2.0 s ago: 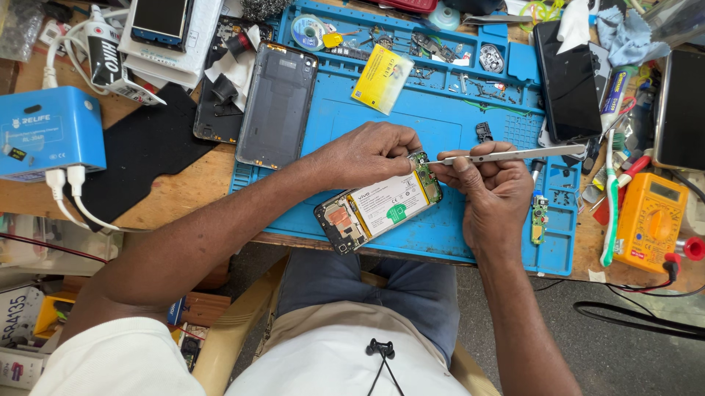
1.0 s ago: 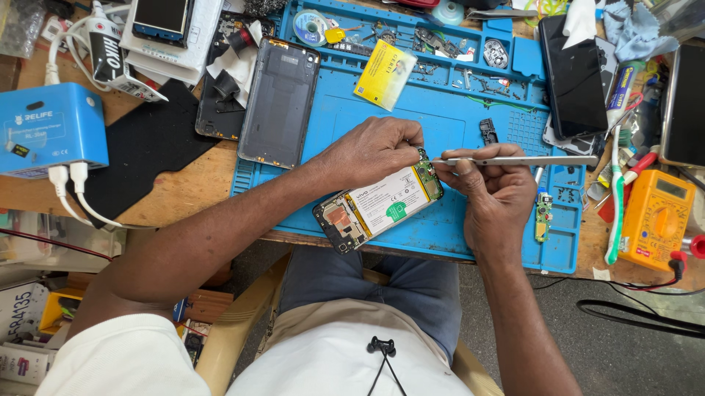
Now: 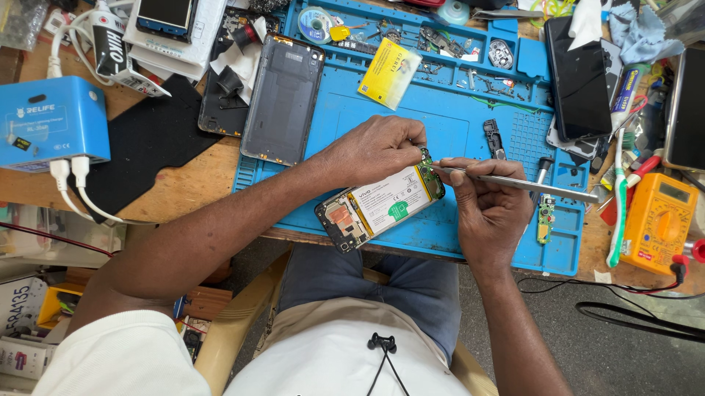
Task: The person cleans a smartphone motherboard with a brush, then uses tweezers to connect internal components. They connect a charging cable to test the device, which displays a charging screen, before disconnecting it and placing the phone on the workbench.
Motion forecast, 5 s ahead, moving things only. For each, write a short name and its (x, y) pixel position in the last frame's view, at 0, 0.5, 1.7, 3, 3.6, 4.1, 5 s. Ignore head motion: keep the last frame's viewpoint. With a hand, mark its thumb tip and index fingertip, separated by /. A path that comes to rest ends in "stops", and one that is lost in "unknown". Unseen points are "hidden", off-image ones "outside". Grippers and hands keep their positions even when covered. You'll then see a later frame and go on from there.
opened smartphone with exposed battery: (380, 202) (380, 202) (378, 202) (378, 201) (382, 183) (384, 185) (381, 176)
long metal tweezers: (517, 183) (513, 185) (514, 182) (531, 178) (536, 180) (538, 177) (527, 163)
left hand: (416, 153)/(413, 159) (416, 154)/(412, 159) (414, 157)/(409, 159) (417, 171)/(426, 162) (415, 195)/(426, 159) (399, 221)/(423, 163) (398, 214)/(420, 163)
right hand: (458, 173)/(473, 170) (455, 173)/(471, 170) (455, 171)/(470, 170) (472, 164)/(490, 162) (475, 174)/(493, 168) (473, 174)/(489, 168) (467, 162)/(479, 157)

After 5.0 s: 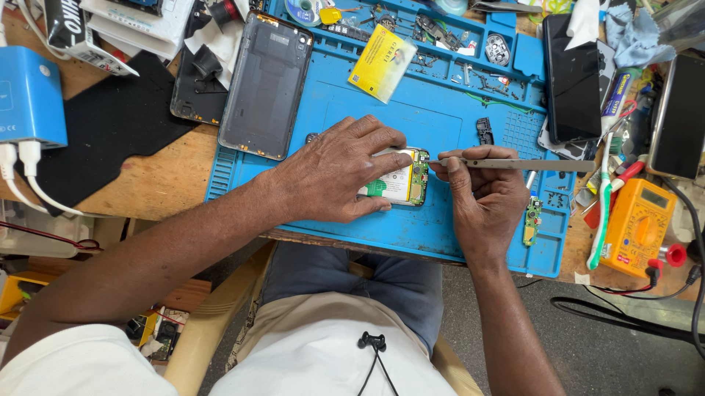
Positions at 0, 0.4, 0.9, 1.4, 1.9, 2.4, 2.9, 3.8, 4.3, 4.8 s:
long metal tweezers: (512, 164) (509, 164) (508, 163) (510, 165) (504, 166) (505, 163) (508, 171) (500, 178) (523, 170) (513, 151)
left hand: (384, 210)/(408, 160) (384, 210)/(408, 162) (380, 213)/(411, 168) (381, 220)/(411, 164) (383, 222)/(411, 165) (382, 224)/(412, 158) (386, 223)/(411, 159) (385, 222)/(410, 159) (385, 209)/(384, 148) (383, 218)/(396, 147)
right hand: (454, 160)/(466, 156) (452, 161)/(465, 157) (449, 161)/(463, 156) (449, 161)/(463, 156) (447, 162)/(458, 158) (449, 161)/(460, 157) (452, 162)/(462, 162) (442, 168)/(453, 168) (463, 158)/(479, 156) (453, 150)/(466, 142)

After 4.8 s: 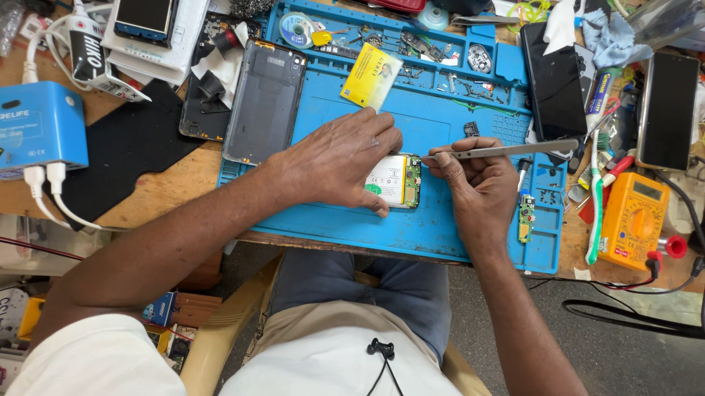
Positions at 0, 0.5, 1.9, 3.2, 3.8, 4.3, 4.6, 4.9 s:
long metal tweezers: (501, 151) (498, 142) (492, 129) (491, 130) (495, 145) (489, 135) stops
left hand: (382, 222)/(389, 154) (378, 228)/(398, 163) (381, 223)/(404, 174) stops

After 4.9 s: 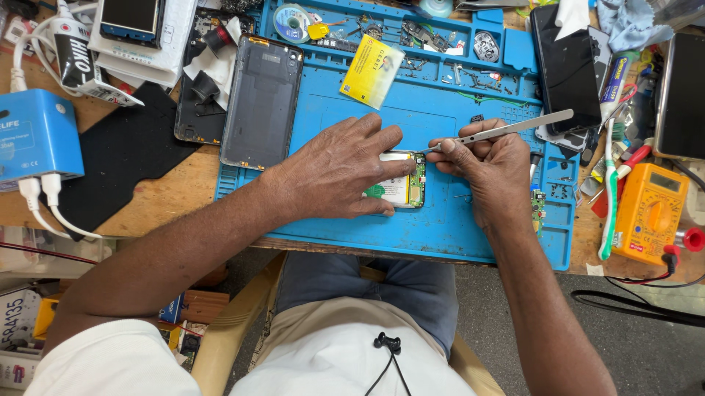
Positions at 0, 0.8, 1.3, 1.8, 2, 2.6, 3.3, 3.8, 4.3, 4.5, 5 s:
long metal tweezers: (501, 131) (509, 151) (504, 157) stops
left hand: (386, 219)/(411, 168) (384, 218)/(407, 166) (380, 221)/(404, 159) (382, 218)/(405, 152) (382, 218)/(405, 152) (382, 219)/(405, 151) (384, 220)/(406, 152) (384, 220)/(406, 152) (383, 221)/(406, 153) stops
right hand: (446, 142)/(462, 132) (450, 152)/(468, 148) (446, 159)/(462, 154) stops

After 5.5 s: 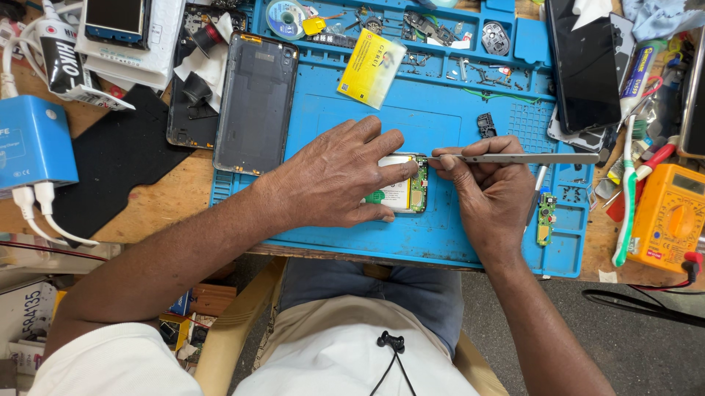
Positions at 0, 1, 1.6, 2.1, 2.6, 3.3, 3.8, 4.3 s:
opened smartphone with exposed battery: (366, 181) (365, 180) (363, 181) (375, 179) (424, 190) (440, 134) (424, 135) (410, 136)
long metal tweezers: (513, 158) (514, 149) (542, 129) (481, 125) stops
white multi-connector charging cable: (37, 232) (37, 232) (37, 232) (37, 232) (37, 232) (124, 273) (198, 231) (126, 266)
left hand: (385, 221)/(412, 171) (386, 226)/(404, 147) (385, 214)/(382, 149) (401, 161)/(405, 137) (418, 211)/(419, 160) (164, 229)/(179, 227) (228, 209)/(221, 197) (119, 241)/(131, 235)
right hand: (449, 156)/(467, 152) (449, 153)/(468, 147) (481, 153)/(507, 119) (444, 206)/(460, 167) (453, 208)/(459, 188) (437, 153)/(438, 142) unknown

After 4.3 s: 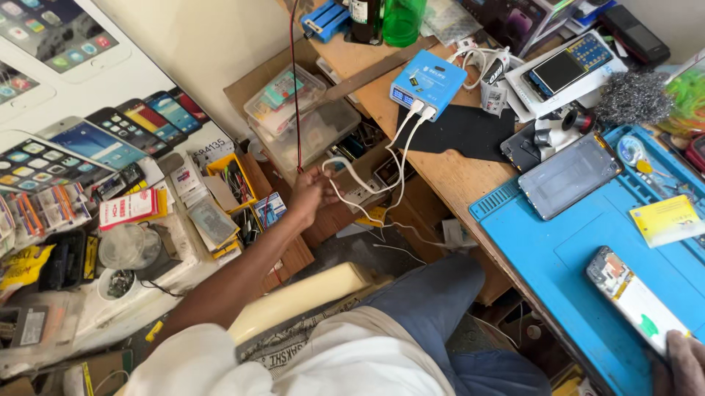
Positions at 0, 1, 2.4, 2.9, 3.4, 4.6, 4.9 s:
opened smartphone with exposed battery: (639, 304) (623, 309) (623, 309) (623, 313) (636, 328) (612, 259) (597, 254)
white multi-connector charging cable: (339, 176) (314, 175) (470, 323) (532, 352) (523, 361) (509, 311) (515, 319)
left hand: (341, 160)/(346, 164) (284, 100)/(288, 95) (529, 350)/(519, 354) (603, 333)/(665, 299) (641, 340)/(677, 343) (598, 277)/(595, 275) (588, 273)/(583, 271)
right hand: (634, 330)/(667, 317) (468, 366)/(468, 355) (558, 346)/(562, 340) outside outside (598, 336)/(597, 332) (595, 328)/(601, 318)

